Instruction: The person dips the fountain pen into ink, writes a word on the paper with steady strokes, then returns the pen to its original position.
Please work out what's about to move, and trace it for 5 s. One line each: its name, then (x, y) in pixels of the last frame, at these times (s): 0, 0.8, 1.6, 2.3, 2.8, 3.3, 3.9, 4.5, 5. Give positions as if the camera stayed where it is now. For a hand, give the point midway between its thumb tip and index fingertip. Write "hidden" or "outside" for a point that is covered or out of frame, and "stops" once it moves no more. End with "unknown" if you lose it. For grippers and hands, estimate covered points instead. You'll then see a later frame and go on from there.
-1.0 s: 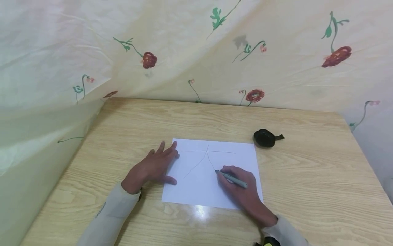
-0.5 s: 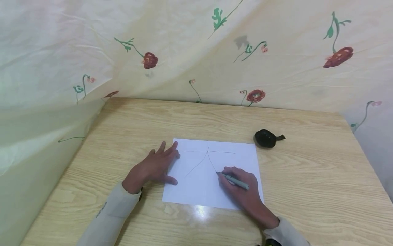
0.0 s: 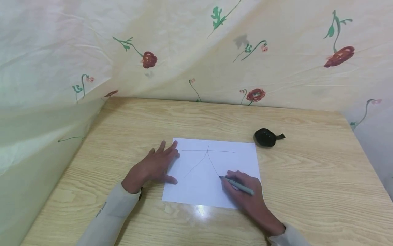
grey fountain pen: (237, 184) (243, 192) (245, 188) (269, 170) (276, 164) (288, 155) (289, 147) (289, 145) (281, 140)
right hand: (231, 179) (236, 186) (237, 182) (264, 160) (271, 152) (285, 143) (292, 140) stops

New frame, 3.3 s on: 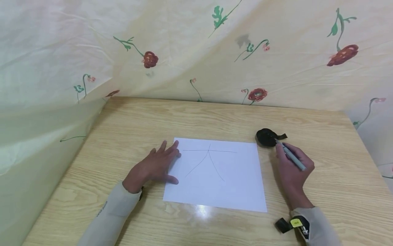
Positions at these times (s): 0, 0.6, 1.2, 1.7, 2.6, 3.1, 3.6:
grey fountain pen: (291, 155) (292, 147) (291, 145) (284, 140) (283, 142) (283, 145) hidden
right hand: (287, 143) (295, 140) (296, 140) (296, 141) (298, 147) (293, 148) unknown

